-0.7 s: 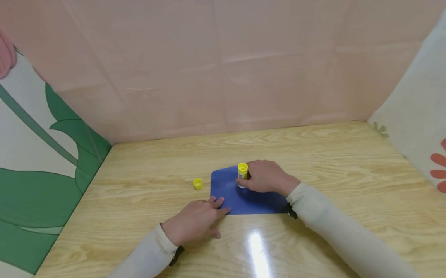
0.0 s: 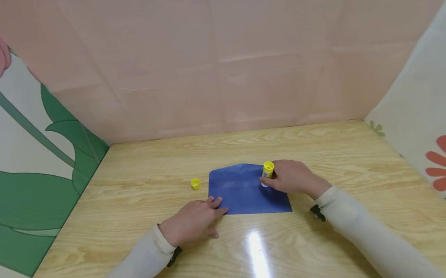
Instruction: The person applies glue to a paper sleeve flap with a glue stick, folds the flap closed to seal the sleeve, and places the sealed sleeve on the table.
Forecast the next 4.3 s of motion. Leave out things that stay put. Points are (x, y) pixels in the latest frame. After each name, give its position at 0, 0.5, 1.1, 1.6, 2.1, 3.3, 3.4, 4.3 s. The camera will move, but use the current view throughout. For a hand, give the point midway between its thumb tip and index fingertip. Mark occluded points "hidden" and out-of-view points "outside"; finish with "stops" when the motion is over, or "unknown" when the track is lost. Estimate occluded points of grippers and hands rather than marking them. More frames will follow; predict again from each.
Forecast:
yellow glue stick: (267, 173) (281, 172) (284, 171) (290, 167) (263, 169) (211, 173) (210, 174) (214, 173)
right hand: (278, 182) (291, 182) (295, 181) (299, 177) (269, 175) (218, 175) stops

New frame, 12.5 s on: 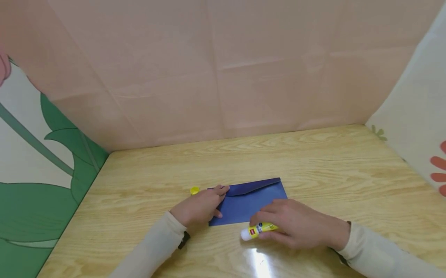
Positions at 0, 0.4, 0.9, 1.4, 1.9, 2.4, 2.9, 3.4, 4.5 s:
left hand: (234, 205) (237, 204) (241, 205) (245, 204) (248, 204) (248, 203) (251, 198) (253, 198) (262, 199)

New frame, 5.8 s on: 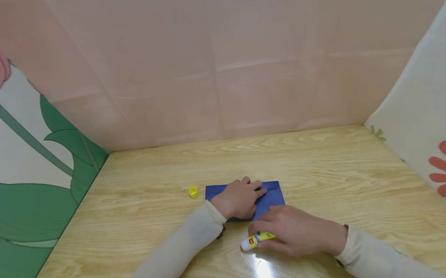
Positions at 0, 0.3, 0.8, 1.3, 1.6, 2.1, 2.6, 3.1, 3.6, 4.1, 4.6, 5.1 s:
yellow glue stick: (258, 239) (258, 239) (259, 239) (258, 240) (259, 240) (259, 241) (259, 240) (259, 241) (260, 237) (267, 226) (273, 210) (279, 204)
left hand: (270, 198) (270, 197) (275, 197) (277, 197) (279, 196) (280, 197) (272, 198) (269, 200) (265, 202) (261, 203) stops
right hand: (262, 242) (262, 243) (262, 243) (262, 245) (262, 244) (262, 245) (263, 245) (263, 246) (264, 241) (271, 229) (277, 213) (282, 206)

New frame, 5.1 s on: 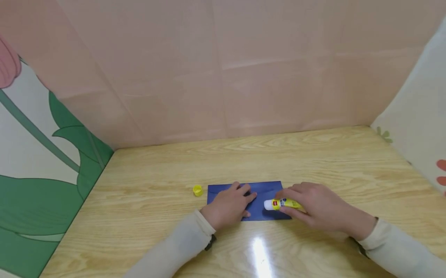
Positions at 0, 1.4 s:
left hand: (263, 205) (246, 202)

